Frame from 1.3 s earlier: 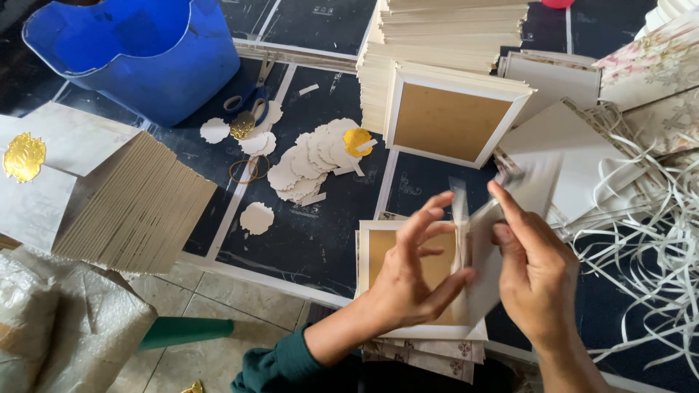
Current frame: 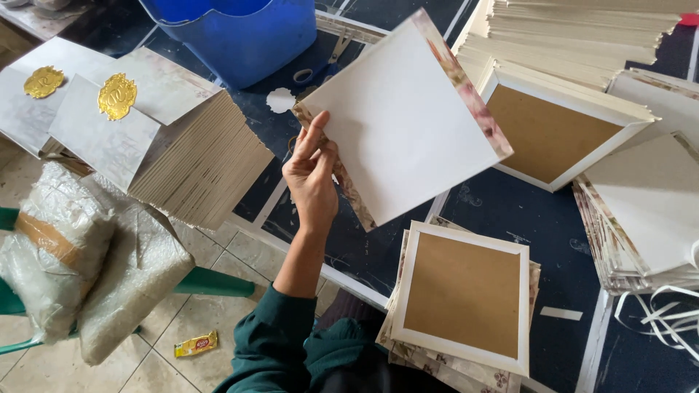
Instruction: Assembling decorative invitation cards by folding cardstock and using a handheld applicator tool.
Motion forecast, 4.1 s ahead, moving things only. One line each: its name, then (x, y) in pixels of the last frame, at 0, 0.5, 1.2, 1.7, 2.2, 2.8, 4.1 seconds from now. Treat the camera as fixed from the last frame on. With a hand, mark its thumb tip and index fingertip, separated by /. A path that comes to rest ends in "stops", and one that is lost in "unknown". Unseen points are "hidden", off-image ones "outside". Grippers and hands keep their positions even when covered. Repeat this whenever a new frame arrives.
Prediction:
floral invitation cover with gold seal: (402, 120) (569, 296) (521, 339) (469, 322) (467, 320) stops
light blue applicator tool: hidden hidden outside (567, 362) (556, 350) (542, 344) (557, 265)
stack of white-edged brown boards: (552, 131) (552, 131) (552, 131) (552, 131) (552, 131) (552, 131) (500, 202)
left hand: (333, 148)/(322, 116) (485, 223)/(490, 186) (466, 258)/(465, 233) (426, 261)/(422, 238) (421, 258)/(421, 242) (420, 262)/(418, 247) (440, 200)/(437, 199)

